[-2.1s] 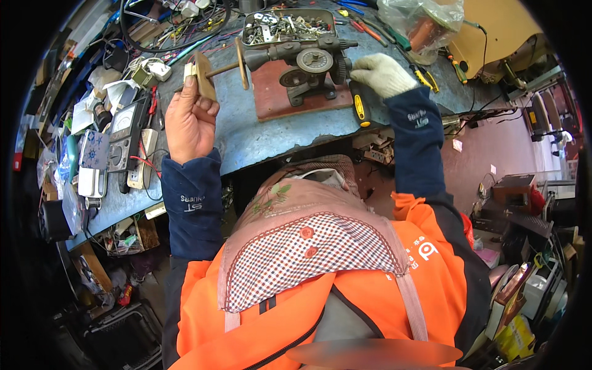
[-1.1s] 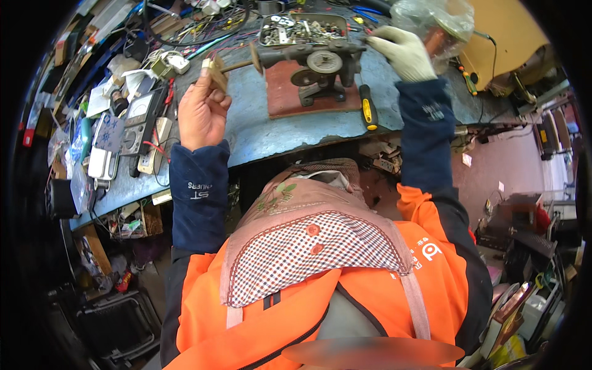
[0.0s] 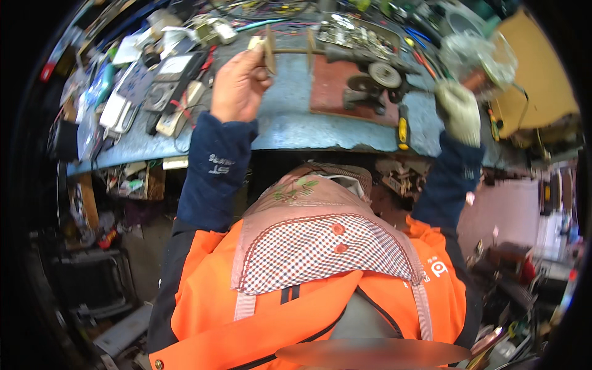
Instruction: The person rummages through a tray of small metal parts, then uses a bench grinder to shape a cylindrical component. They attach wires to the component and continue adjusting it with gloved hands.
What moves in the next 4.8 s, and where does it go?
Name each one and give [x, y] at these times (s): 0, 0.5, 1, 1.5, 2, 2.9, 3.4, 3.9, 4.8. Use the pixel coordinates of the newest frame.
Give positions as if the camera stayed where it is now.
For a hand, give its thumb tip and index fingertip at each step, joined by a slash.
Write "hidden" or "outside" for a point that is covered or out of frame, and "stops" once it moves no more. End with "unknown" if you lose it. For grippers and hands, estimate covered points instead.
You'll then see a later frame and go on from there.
cream plastic bobbin with yellow tape: [256, 44] [250, 46] [248, 46] [247, 44] [249, 50] [255, 46] [251, 40] [233, 51] [232, 28]
small brown square plate with hole: [269, 50] [266, 53] [261, 53] [257, 52] [253, 52] [244, 68] [256, 81] stops
left hand: [254, 47]/[263, 53] [261, 46]/[268, 53] [260, 45]/[269, 51] [258, 46]/[265, 52] [256, 65]/[257, 63] [254, 78]/[242, 67] [252, 42]/[241, 30] [215, 54]/[225, 47] [217, 36]/[233, 26]
right hand: [436, 94]/[429, 92] [435, 80]/[433, 76] [435, 68]/[431, 63] [430, 68]/[427, 65] [410, 85]/[410, 83] [413, 94]/[409, 90] [409, 91]/[406, 87] [412, 95]/[408, 91] [398, 55]/[396, 54]

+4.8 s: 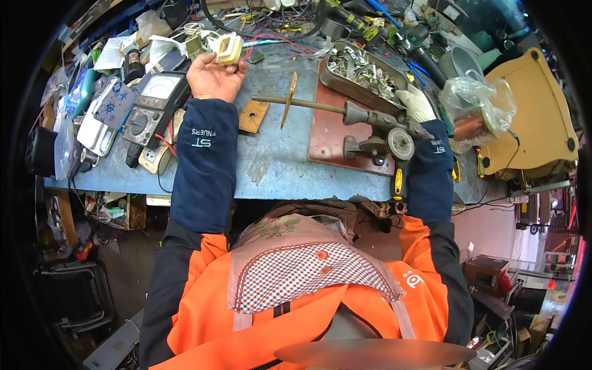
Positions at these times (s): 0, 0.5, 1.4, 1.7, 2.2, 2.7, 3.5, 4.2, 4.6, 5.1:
cream plastic bobbin with yellow tape: [228, 48] [179, 44] [213, 87] [236, 94] [277, 101] [323, 110] [326, 101] stops
larger brown plate with hole: [289, 100] [289, 100] [289, 100] [289, 100] [303, 113] [348, 118] [346, 114] [346, 112] [343, 131] [353, 124]
left hand: [210, 55]/[228, 44] [155, 74]/[175, 38] [232, 97]/[209, 60] [237, 101]/[234, 59] [282, 115]/[277, 73] [310, 132]/[334, 76] [320, 114]/[330, 75] [328, 114]/[331, 70] [323, 115]/[341, 57] [329, 96]/[328, 75]
right hand: [397, 91]/[395, 88] [408, 82]/[400, 88] [443, 165]/[443, 155] [439, 163]/[439, 155] [439, 164]/[438, 155] [437, 163]/[437, 154] [432, 165]/[435, 156] [353, 135]/[370, 95] [326, 119]/[333, 84] [337, 107]/[351, 61]

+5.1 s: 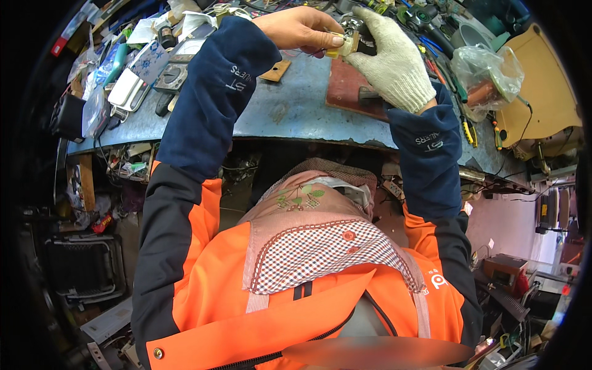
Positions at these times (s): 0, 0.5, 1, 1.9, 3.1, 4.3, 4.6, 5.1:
small brown square plate with hole: [276, 70] [276, 70] [276, 70] [276, 70] [276, 70] [269, 42] [271, 38] [296, 44]
left hand: [339, 43]/[340, 34] [335, 32]/[337, 38] [338, 22]/[333, 35] [324, 57]/[329, 41] [328, 59]/[337, 34] [266, 53]/[265, 47] [272, 50]/[267, 39] [296, 56]/[294, 37]
right hand: [346, 48]/[354, 12] [352, 58]/[348, 26] [347, 48]/[350, 24] [345, 53]/[344, 22] [338, 51]/[341, 31] [340, 47]/[347, 37] stops

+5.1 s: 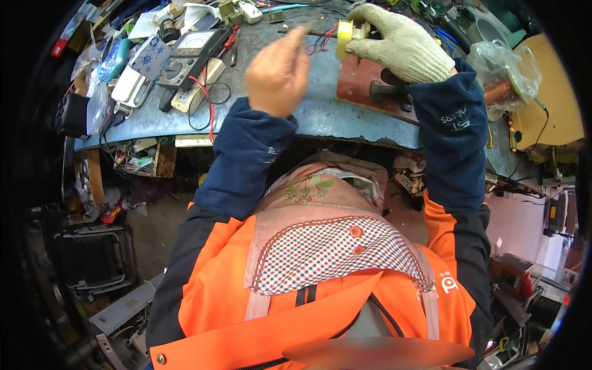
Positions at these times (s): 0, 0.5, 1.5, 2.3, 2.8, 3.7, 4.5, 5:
small brown square plate with hole: [302, 37] [332, 34] [326, 30] [335, 30] [335, 26] [337, 29] stops
larger brown plate with hole: [362, 39] [363, 38] [362, 39] [363, 38] [358, 58] [358, 60] [359, 56] [361, 55]
left hand: [303, 49]/[301, 29] [332, 56]/[324, 40] [334, 48]/[334, 22] [335, 50]/[337, 27] [339, 50]/[338, 26] [273, 47]/[274, 45] [282, 30]/[287, 21] [279, 18]/[290, 28]
right hand: [351, 40]/[358, 28] [354, 42]/[362, 25] [353, 41]/[359, 23] [351, 39]/[356, 26] [331, 46]/[332, 10] stops

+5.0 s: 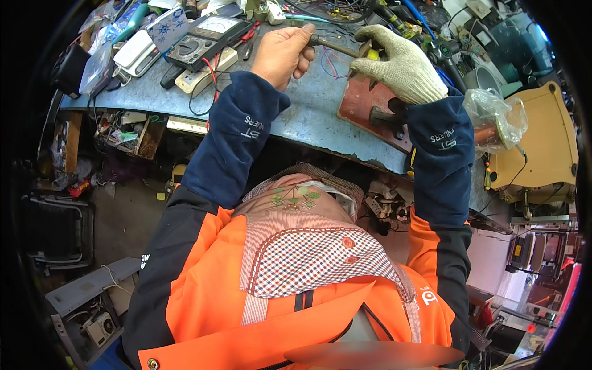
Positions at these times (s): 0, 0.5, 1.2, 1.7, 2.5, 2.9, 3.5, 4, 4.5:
small dark metal nut: [314, 40] [313, 39] [318, 40] [328, 41] [328, 44] [328, 45] [332, 46] [337, 47] [338, 51]
left hand: [309, 27]/[314, 39] [316, 39]/[320, 23] [294, 56]/[317, 22] [304, 64]/[324, 48] [303, 58]/[326, 29] [303, 61]/[325, 30] [305, 59]/[328, 40] [303, 60]/[326, 49] [303, 63]/[326, 51]

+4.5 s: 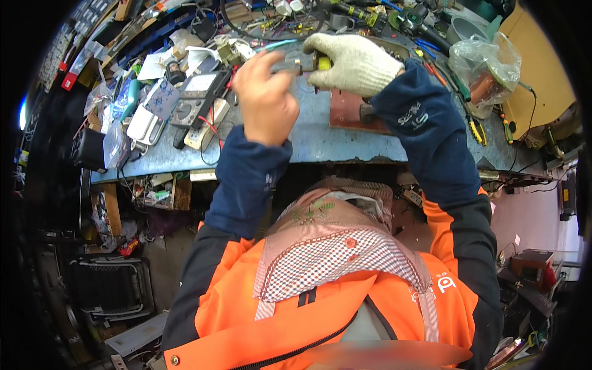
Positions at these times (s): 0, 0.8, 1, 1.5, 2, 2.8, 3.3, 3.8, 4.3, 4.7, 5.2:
cream plastic bobbin with yellow tape: [324, 63] [323, 61] [324, 61] [325, 62] [327, 60] [324, 59] [322, 60] [324, 59] [322, 58] [328, 75] [332, 71]
small brown square plate with hole: [315, 65] [314, 64] [316, 63] [316, 62] [319, 62] [315, 61] [314, 61] [315, 61] [315, 61] [318, 77] [320, 70]
small dark metal nut: [298, 69] [304, 67] [307, 67] [307, 66] [311, 62] [309, 63] [308, 63] [308, 64] [309, 63] [311, 67] hidden
left hand: [273, 93]/[287, 75] [268, 88]/[282, 72] [279, 84]/[296, 72] [283, 78]/[300, 73] [305, 57]/[302, 55] [313, 69]/[306, 77] [309, 74]/[307, 72] [302, 70]/[306, 60] [308, 71]/[302, 72] [311, 79]/[312, 63] [323, 73]/[333, 54]
right hand: [311, 80]/[309, 50] [311, 77]/[307, 45] [313, 75]/[309, 44] [314, 72]/[312, 46] [316, 76]/[311, 43] [310, 78]/[307, 46] [308, 76]/[307, 48] [308, 75]/[306, 45] [307, 75]/[306, 45] [320, 54]/[318, 19] [360, 145]/[363, 135]

